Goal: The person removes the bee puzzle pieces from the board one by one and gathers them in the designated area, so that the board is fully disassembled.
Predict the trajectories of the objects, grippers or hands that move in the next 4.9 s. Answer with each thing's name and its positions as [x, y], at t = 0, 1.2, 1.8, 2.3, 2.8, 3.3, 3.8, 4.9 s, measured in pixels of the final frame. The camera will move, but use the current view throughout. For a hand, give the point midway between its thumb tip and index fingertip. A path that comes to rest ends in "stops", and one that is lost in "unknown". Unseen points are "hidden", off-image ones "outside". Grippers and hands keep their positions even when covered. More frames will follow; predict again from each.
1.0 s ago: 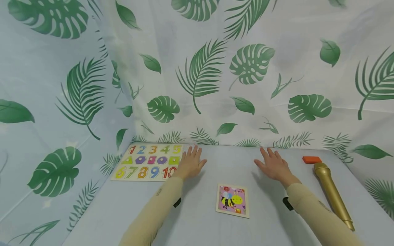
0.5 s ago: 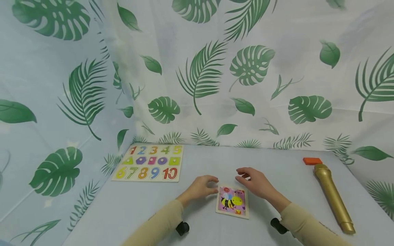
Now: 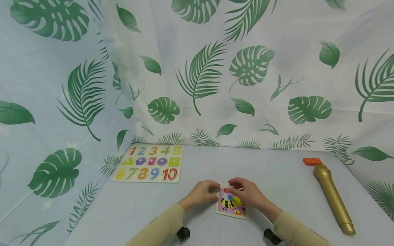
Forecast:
pink corner puzzle piece with red patch: [224, 191] [223, 191] [223, 189] [223, 189] [223, 188] [226, 185] [253, 170] [261, 171]
right hand: [235, 187] [231, 190] [230, 190] [231, 191] [231, 190] [235, 185] [261, 171] [269, 172]

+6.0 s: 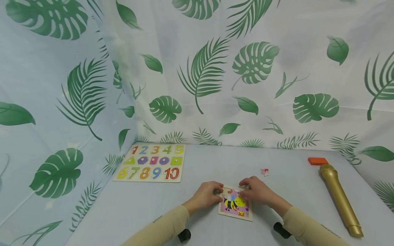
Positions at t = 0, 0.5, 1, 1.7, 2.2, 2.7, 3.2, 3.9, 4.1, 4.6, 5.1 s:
pink edge puzzle piece: [233, 193] [233, 192] [232, 192] [232, 192] [233, 192] [233, 192] [233, 192] [236, 186] [248, 175] [277, 169] [278, 172]
right hand: [245, 190] [243, 190] [235, 193] [235, 193] [236, 193] [236, 193] [236, 193] [241, 186] [252, 177] [282, 169] [284, 172]

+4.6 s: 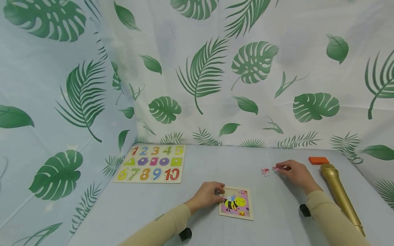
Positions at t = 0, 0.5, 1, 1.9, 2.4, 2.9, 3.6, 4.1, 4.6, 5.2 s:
right hand: [282, 169] [284, 172] [283, 173] [282, 173] [273, 172] [248, 191] [247, 196] stops

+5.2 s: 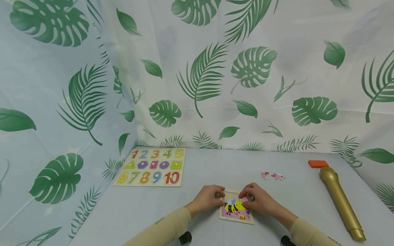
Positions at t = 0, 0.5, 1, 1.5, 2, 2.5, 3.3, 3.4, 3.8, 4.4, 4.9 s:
pink corner puzzle piece with yellow tab: [244, 198] [244, 199] [243, 198] [243, 197] [244, 197] [244, 197] [247, 196] [251, 194] [268, 180] [291, 179] [291, 179]
right hand: [247, 201] [247, 201] [247, 200] [248, 198] [248, 198] [248, 197] [252, 194] [256, 192] [274, 180] [297, 178] [296, 180]

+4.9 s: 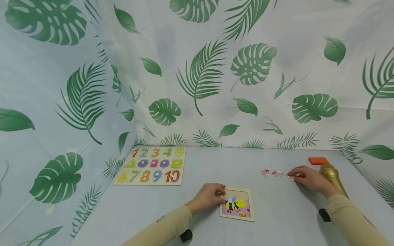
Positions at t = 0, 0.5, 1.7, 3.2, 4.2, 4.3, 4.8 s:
right hand: [296, 177] [295, 178] [265, 179] [234, 201] stops

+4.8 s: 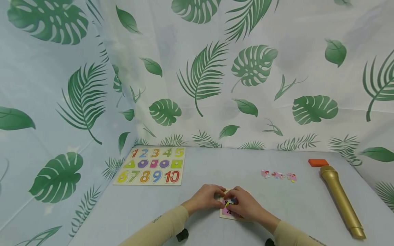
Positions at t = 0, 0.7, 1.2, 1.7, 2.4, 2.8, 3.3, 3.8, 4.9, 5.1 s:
puzzle piece with bee's striped tail: [228, 202] [232, 200] [237, 198] [239, 197] [256, 183] [266, 182] stops
right hand: [232, 203] [236, 201] [241, 198] [243, 196] [261, 185] [271, 183] stops

